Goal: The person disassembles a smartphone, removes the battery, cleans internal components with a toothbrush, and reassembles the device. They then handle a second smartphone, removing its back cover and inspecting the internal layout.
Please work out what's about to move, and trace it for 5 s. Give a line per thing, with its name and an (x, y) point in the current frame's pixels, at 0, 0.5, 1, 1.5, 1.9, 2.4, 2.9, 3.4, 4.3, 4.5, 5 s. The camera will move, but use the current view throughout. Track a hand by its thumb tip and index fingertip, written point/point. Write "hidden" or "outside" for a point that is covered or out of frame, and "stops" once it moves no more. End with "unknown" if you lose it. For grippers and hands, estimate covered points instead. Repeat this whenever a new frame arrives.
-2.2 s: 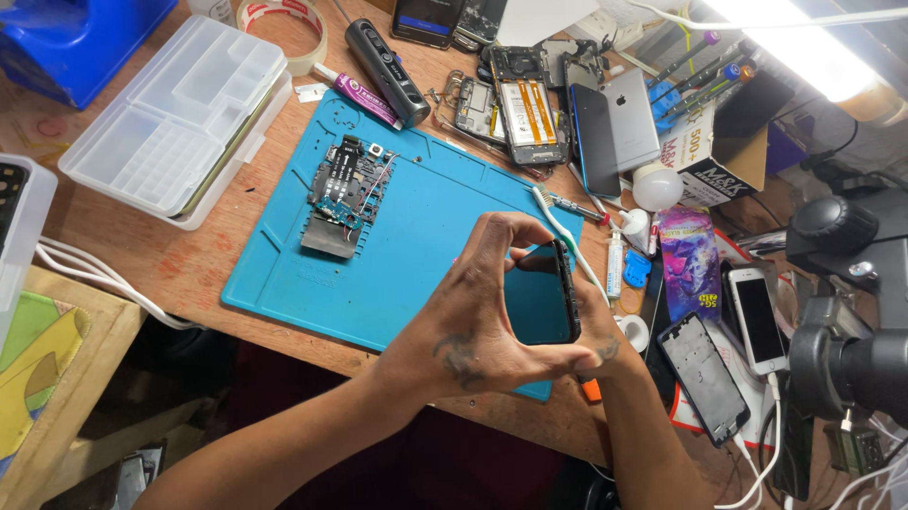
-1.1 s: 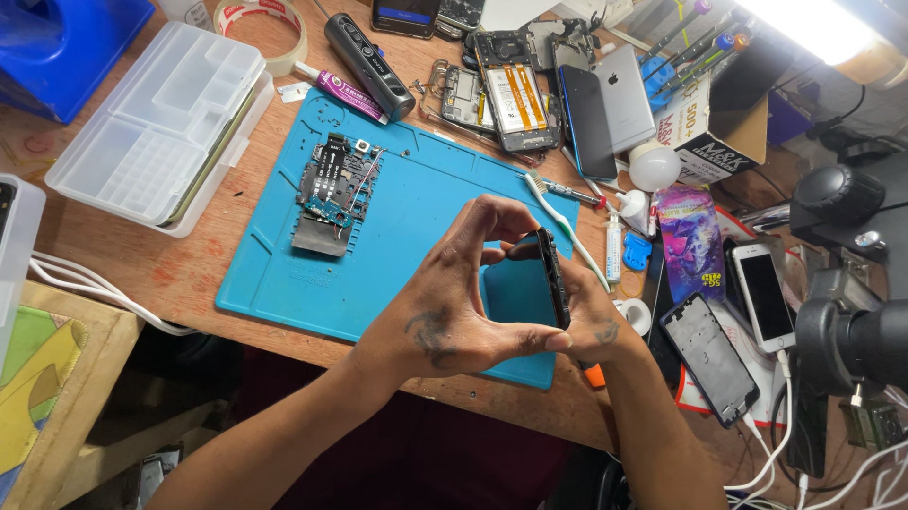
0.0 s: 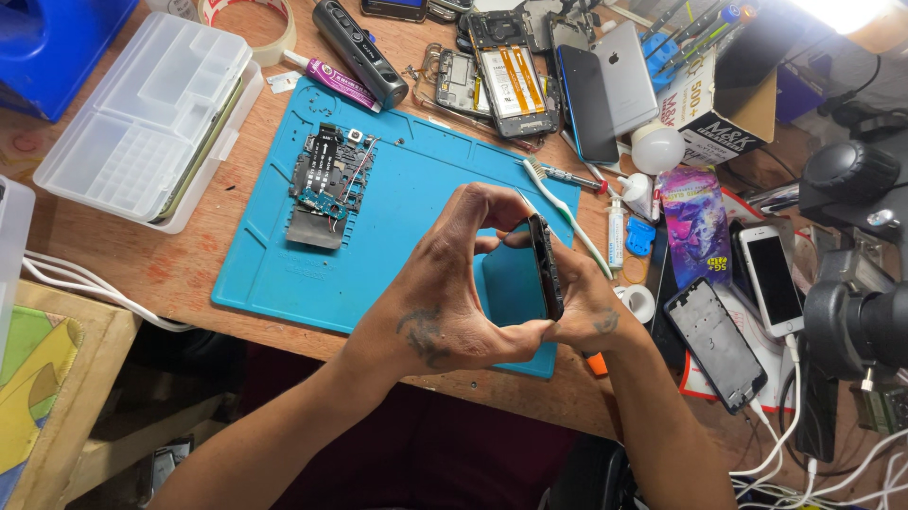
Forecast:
black smartphone screen assembly: (529, 275) (531, 271) (528, 277) (529, 276) (511, 256) (496, 268) (503, 269) (498, 270) (475, 269) (473, 273) (462, 269)
left hand: (543, 329)/(527, 209) (547, 328)/(532, 209) (554, 343)/(531, 216) (555, 346)/(532, 215) (531, 266)/(498, 177) (519, 206)/(463, 199) (557, 223)/(472, 195) (552, 224)/(468, 193) (501, 194)/(451, 193) (482, 194)/(451, 189) (467, 187)/(448, 186)
right hand: (528, 345)/(512, 244) (525, 338)/(511, 239) (520, 343)/(506, 234) (520, 338)/(506, 233) (513, 334)/(499, 241) (535, 271)/(506, 236) (547, 252)/(546, 227) (534, 250)/(533, 231) (546, 169)/(558, 134) outside outside

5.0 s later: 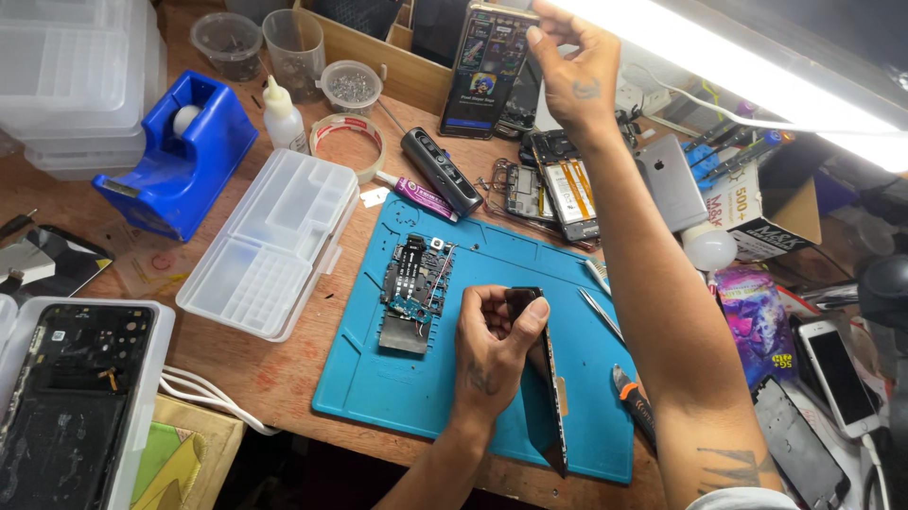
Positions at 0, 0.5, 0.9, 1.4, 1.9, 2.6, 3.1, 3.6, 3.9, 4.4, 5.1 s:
black smartphone screen assembly: (539, 380) (540, 381) (537, 376) (551, 383) (553, 387) (547, 386) (549, 388) (555, 398) (572, 412) (580, 410) (550, 400)
left hand: (542, 305)/(518, 297) (543, 306)/(516, 298) (537, 299)/(506, 293) (596, 322)/(524, 312) (610, 339)/(535, 317) (598, 332)/(523, 313) (599, 332)/(522, 314) (603, 342)/(545, 310) (623, 377)/(568, 319) (626, 392)/(570, 321) (561, 349)/(537, 309)
right hand: (529, 36)/(533, 9) (527, 36)/(533, 11) (569, 162)/(568, 144) (583, 364)/(569, 341) (578, 373)/(573, 336) (567, 392)/(575, 334) (564, 402)/(579, 338) (584, 405)/(580, 336) (605, 432)/(565, 343) (595, 435)/(570, 336) (591, 286)/(584, 258)

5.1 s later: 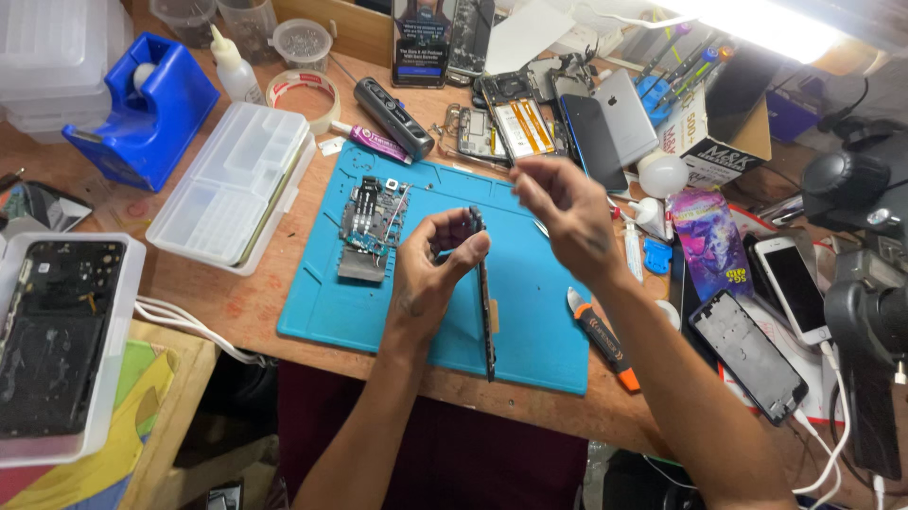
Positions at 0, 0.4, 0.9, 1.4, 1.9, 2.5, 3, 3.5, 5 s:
black smartphone screen assembly: (484, 296) (475, 302) (468, 294) (468, 293) (484, 268) (495, 284) (469, 287) (463, 281) (534, 286)
left hand: (484, 240)/(473, 217) (465, 248)/(467, 226) (458, 243)/(463, 224) (456, 242)/(460, 223) (512, 282)/(472, 202) (526, 336)/(484, 225) (457, 270)/(449, 221) (452, 265)/(445, 219) (529, 368)/(592, 348)
right hand: (521, 188)/(519, 168) outside outside outside (533, 323)/(500, 211) (531, 352)/(497, 246) outside outside (576, 310)/(530, 274)

